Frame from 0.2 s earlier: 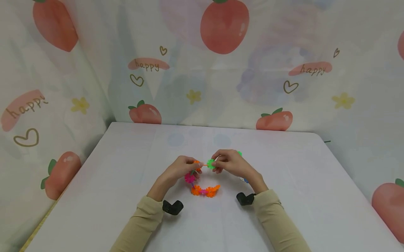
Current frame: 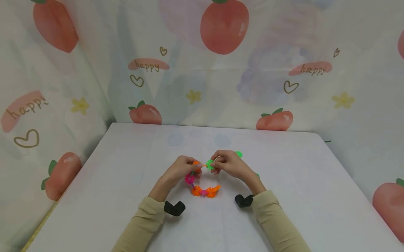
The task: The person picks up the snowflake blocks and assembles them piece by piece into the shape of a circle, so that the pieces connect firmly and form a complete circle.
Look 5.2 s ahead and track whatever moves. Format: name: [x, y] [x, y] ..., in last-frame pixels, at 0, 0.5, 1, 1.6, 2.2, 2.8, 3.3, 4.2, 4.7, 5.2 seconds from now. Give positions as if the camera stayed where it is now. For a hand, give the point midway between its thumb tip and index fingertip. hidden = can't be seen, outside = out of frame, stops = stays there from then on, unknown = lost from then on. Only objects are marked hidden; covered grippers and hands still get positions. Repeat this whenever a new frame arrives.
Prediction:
multicolored snowflake block chain: [198, 184] [196, 185] [196, 191] [196, 189] [200, 189] [201, 190] [202, 192] [202, 195] stops
light green snowflake block: [210, 165] [206, 165] [195, 166] [199, 164] [204, 162] [204, 163] [207, 164] [200, 170] [198, 172] [198, 173]
light green snowflake block: [239, 154] [239, 154] [238, 153] [238, 161] [219, 162] [211, 163] [213, 164] [205, 166] [204, 167] [204, 169]
white snowflake block: [242, 177] [242, 177] [242, 177] [242, 177] [242, 177] [242, 177] [242, 177] [242, 177] [241, 177] [232, 169]
left hand: [209, 166] [208, 165] [199, 170] [203, 166] [209, 164] [211, 166] [212, 166] [209, 165] [210, 168] [211, 170]
right hand: [218, 164] [214, 163] [237, 153] [242, 159] [229, 163] [220, 164] [222, 164] [255, 177] [249, 178] [238, 170]

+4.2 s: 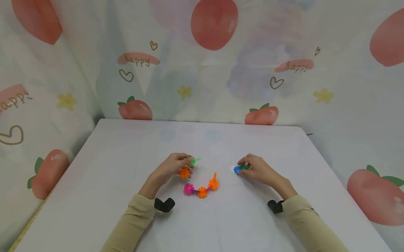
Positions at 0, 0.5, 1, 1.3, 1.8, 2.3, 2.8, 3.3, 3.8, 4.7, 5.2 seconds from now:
light green snowflake block: [197, 160] [196, 161] [196, 163] [197, 163] [197, 163] [196, 165] [196, 162] [188, 154] [190, 158] hidden hidden
white snowflake block: [232, 169] [231, 170] [223, 162] [212, 160] [202, 162] [200, 164] [200, 161] [189, 151] [191, 155] [196, 156] [196, 157]
blue snowflake block: [237, 170] [237, 170] [237, 170] [237, 170] [237, 170] [237, 170] [237, 170] [237, 170] [240, 175] [205, 156] [206, 157]
right hand: [245, 169] [239, 170] [229, 163] [219, 160] [209, 160] [207, 161] [213, 158] [238, 164] [245, 174] [213, 157] [212, 158]

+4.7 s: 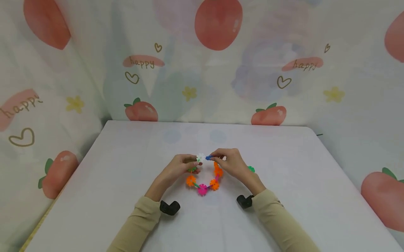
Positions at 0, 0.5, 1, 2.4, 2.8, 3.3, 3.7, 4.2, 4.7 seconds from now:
dark green snowflake block: [251, 169] [251, 169] [251, 169] [251, 169] [250, 169] [243, 163] [225, 156] [213, 162] [211, 164]
right hand: [218, 158] [217, 159] [216, 161] [259, 159] [257, 168] [249, 162] [232, 156] [221, 161] [218, 163]

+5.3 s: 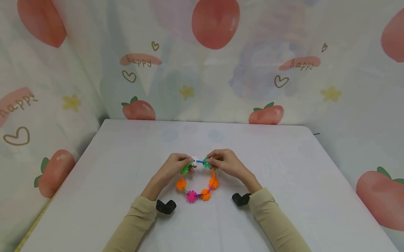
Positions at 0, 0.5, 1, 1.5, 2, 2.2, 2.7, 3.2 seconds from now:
multicolored snowflake block chain: [196, 189] [196, 188] [200, 180] [203, 180] stops
light green snowflake block: [184, 169] [182, 172] [185, 175] [188, 178] [189, 183] stops
light green snowflake block: hidden hidden [186, 167] [190, 171] [189, 176] stops
white snowflake block: [194, 161] [190, 160] [189, 160] [189, 163] [192, 172] stops
blue snowflake block: [199, 162] [199, 161] [195, 159] [195, 160] [196, 165] [196, 167] stops
dark green snowflake block: [206, 163] [204, 161] [201, 157] [201, 157] [201, 163] [200, 165] stops
left hand: [202, 161] [204, 160] [202, 160] [204, 161] [203, 167] stops
right hand: [214, 162] [218, 177] [217, 162] [217, 162] [216, 165] stops

